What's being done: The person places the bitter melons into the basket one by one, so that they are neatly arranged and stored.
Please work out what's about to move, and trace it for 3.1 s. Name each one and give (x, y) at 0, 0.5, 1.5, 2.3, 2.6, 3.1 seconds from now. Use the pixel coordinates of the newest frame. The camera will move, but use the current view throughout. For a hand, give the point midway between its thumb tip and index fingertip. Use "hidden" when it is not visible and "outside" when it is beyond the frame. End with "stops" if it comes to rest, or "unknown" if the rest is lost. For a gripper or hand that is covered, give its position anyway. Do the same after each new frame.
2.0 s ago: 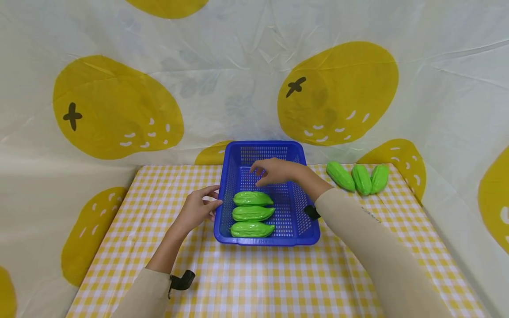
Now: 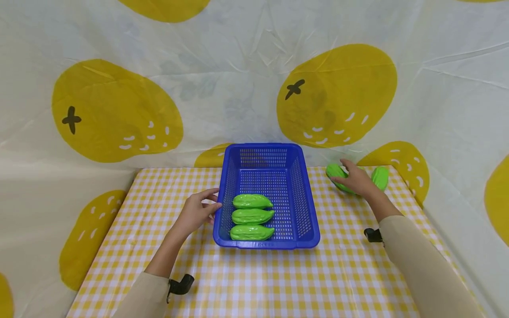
green bitter melon: (340, 178) (339, 177) (334, 177) (335, 164) (330, 157) (313, 149)
right hand: (343, 169) (342, 171) (339, 176) (340, 163) (336, 156) (319, 148)

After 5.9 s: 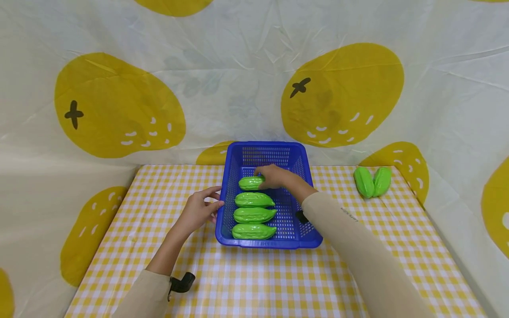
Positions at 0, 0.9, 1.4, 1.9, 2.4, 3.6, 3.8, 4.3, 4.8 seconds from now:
right hand: (261, 183) (258, 184) (258, 184) (258, 184) (260, 175) (335, 151) (349, 152) (367, 160) (370, 167)

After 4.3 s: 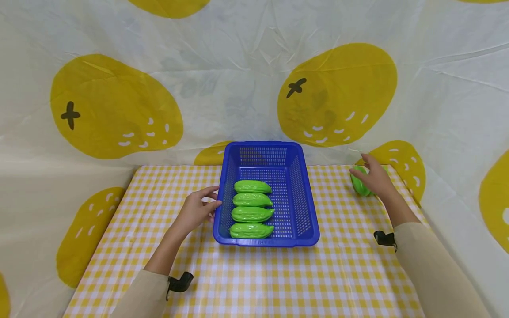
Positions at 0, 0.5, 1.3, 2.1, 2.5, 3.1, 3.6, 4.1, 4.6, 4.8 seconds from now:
green bitter melon: (360, 181) (361, 181) (356, 185) (353, 183) (352, 182) (346, 167) (329, 158) (305, 149) (289, 149) (282, 151)
right hand: (362, 160) (365, 167) (359, 177) (356, 178) (355, 176) (348, 162) (332, 153) (309, 146) (292, 147) (285, 149)

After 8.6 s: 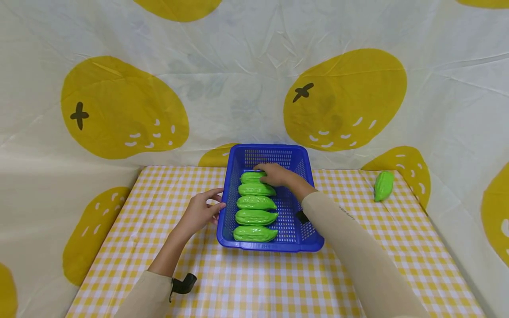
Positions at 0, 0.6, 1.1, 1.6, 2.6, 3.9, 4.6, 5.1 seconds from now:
right hand: (262, 174) (265, 165) (272, 160) (293, 158) (357, 160) (396, 175) (395, 182) (397, 179)

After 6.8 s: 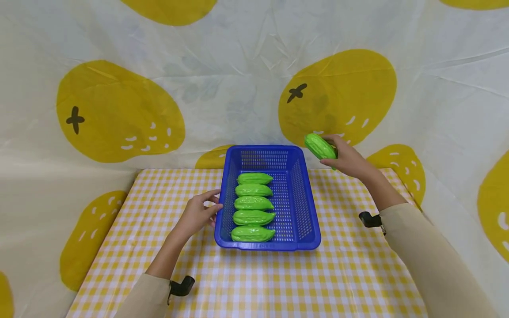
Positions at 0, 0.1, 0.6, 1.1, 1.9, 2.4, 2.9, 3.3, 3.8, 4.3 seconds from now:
green bitter melon: (321, 148) (316, 147) (292, 148) (274, 151) (262, 159) (258, 164) (257, 166) (256, 167) (255, 166) hidden
right hand: (327, 147) (322, 147) (299, 148) (283, 150) (271, 157) (267, 161) stops

